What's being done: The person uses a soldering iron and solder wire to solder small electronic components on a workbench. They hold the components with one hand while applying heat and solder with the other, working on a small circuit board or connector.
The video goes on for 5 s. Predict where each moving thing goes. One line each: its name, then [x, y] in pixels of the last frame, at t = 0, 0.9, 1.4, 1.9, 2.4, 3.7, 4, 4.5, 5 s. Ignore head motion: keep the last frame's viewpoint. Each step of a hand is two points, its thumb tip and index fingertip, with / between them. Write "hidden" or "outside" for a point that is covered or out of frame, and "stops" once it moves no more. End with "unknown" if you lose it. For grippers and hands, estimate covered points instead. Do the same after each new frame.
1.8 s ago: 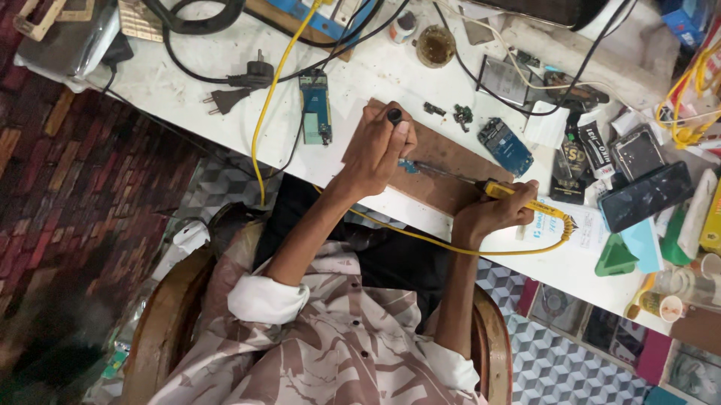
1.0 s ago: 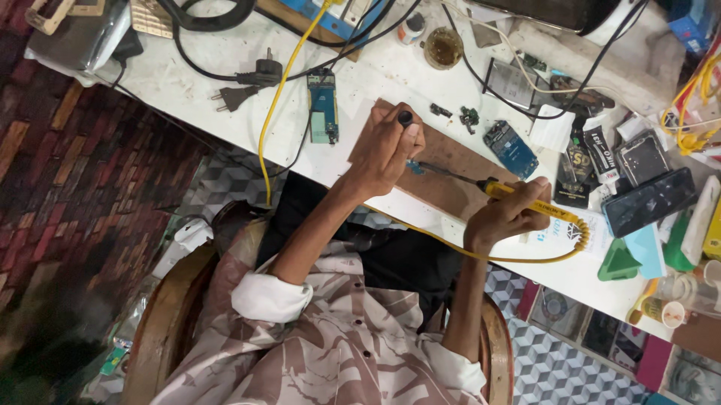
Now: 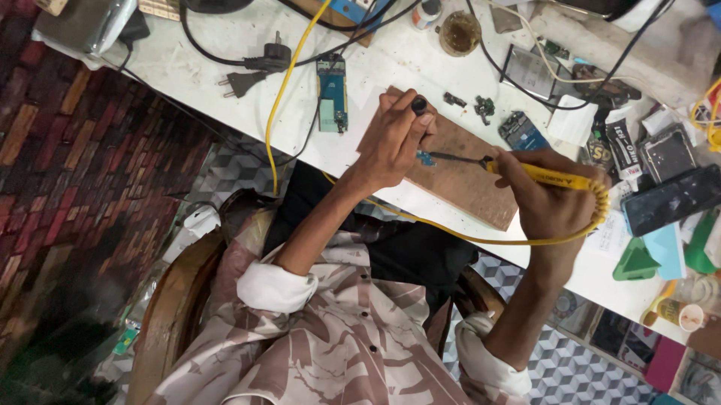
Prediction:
right hand: [502, 158]/[501, 152] [490, 144]/[519, 169] [499, 141]/[522, 156] [544, 156]/[547, 162] [517, 101]/[522, 91] [507, 108]/[520, 93] [499, 107]/[516, 93] [505, 109]/[522, 95] [499, 104]/[518, 89]

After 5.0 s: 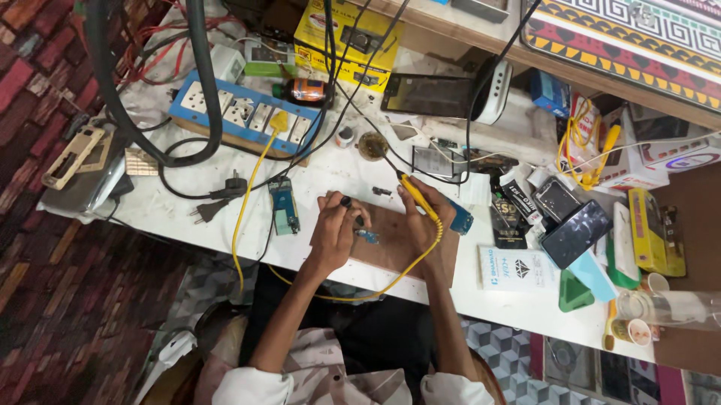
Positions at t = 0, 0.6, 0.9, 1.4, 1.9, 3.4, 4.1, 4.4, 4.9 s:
right hand: [400, 188]/[411, 176] [392, 190]/[402, 175] [392, 190]/[401, 175] [460, 235]/[465, 220] [479, 237]/[467, 242] [470, 246]/[456, 252] [470, 245]/[457, 252] [467, 244]/[452, 251] [462, 243]/[450, 254]

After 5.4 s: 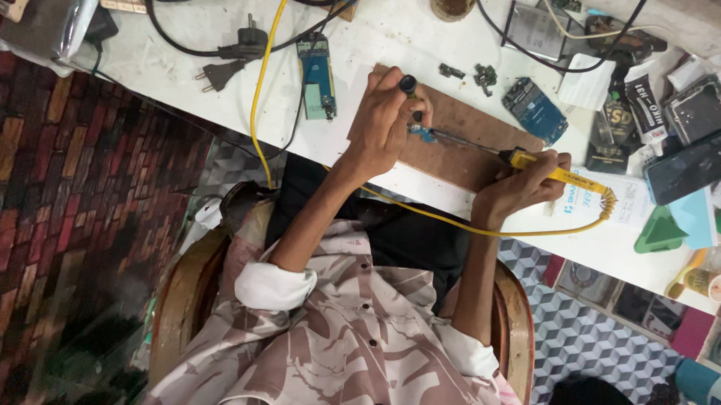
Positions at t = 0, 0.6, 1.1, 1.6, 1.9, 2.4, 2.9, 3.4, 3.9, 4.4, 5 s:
left hand: [412, 96]/[426, 107] [412, 99]/[422, 108] [415, 101]/[414, 110] [415, 98]/[416, 110] [416, 99]/[419, 111] [416, 98]/[418, 111] [414, 97]/[409, 112] [411, 105]/[416, 109] stops
right hand: [560, 155]/[531, 165] [556, 155]/[534, 168] [555, 153]/[535, 172] [561, 158]/[536, 159] [561, 154]/[536, 158] [559, 148]/[537, 164] [541, 124]/[528, 148] [499, 95]/[506, 125] [518, 86]/[529, 115] [468, 94]/[488, 128] [486, 125]/[503, 133]

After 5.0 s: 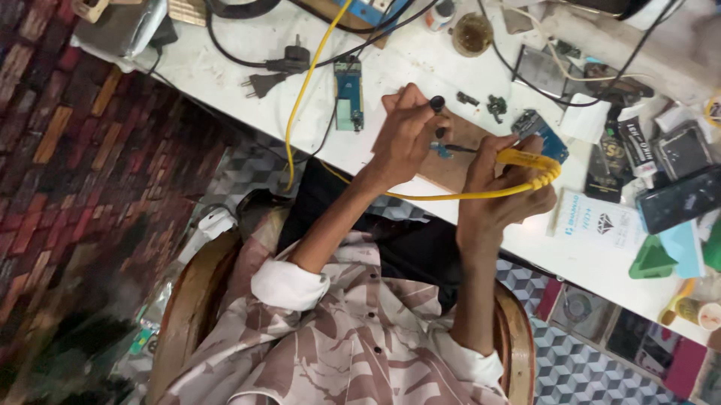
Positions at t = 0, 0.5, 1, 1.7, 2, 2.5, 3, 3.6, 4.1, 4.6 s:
left hand: [434, 121]/[442, 127] [440, 113]/[440, 132] [438, 115]/[436, 128] [438, 124]/[444, 126] [437, 119]/[445, 123] [432, 116]/[451, 104] [435, 121]/[446, 132] [437, 128]/[441, 128] [437, 124]/[445, 125] [438, 124]/[438, 137]
right hand: [509, 146]/[523, 154] [578, 232]/[546, 240] [573, 196]/[547, 201] [567, 204]/[545, 205] [566, 205]/[538, 208] [563, 194]/[543, 200] [566, 164]/[549, 174] [551, 141]/[531, 165] [541, 146]/[533, 177] [533, 146]/[527, 172]

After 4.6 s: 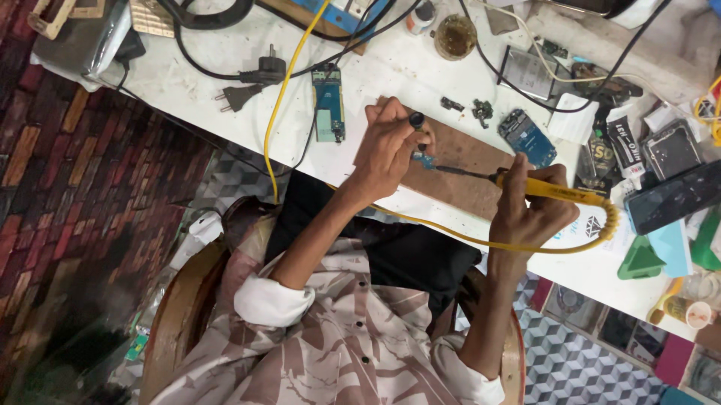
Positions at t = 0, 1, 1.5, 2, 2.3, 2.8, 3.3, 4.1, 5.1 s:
right hand: [522, 156]/[516, 182] [507, 97]/[528, 99] [482, 96]/[503, 91] [483, 102]/[490, 89] [482, 101]/[488, 87] [479, 109]/[481, 89] [496, 110]/[498, 69] [497, 99]/[499, 82] [498, 107]/[501, 82]

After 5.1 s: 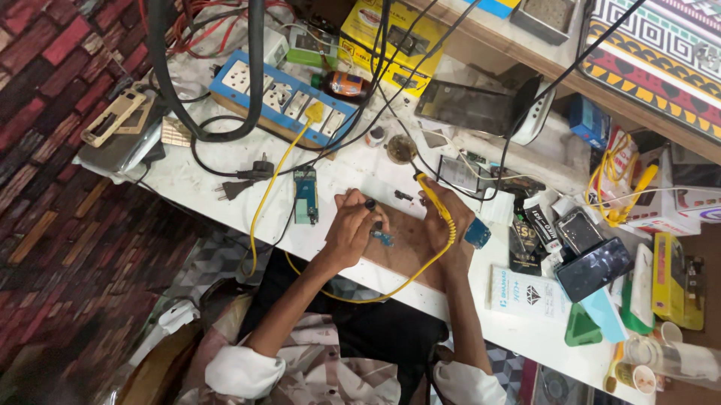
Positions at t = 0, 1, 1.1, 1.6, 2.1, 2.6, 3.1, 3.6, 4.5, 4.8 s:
right hand: [429, 198]/[426, 181] [511, 271]/[487, 263] [502, 266]/[480, 262] [492, 250]/[475, 251] [487, 242]/[473, 248] [488, 241]/[473, 249] [469, 227]/[462, 237] [450, 223]/[445, 231] [435, 235]/[436, 236] [432, 234]/[434, 235]

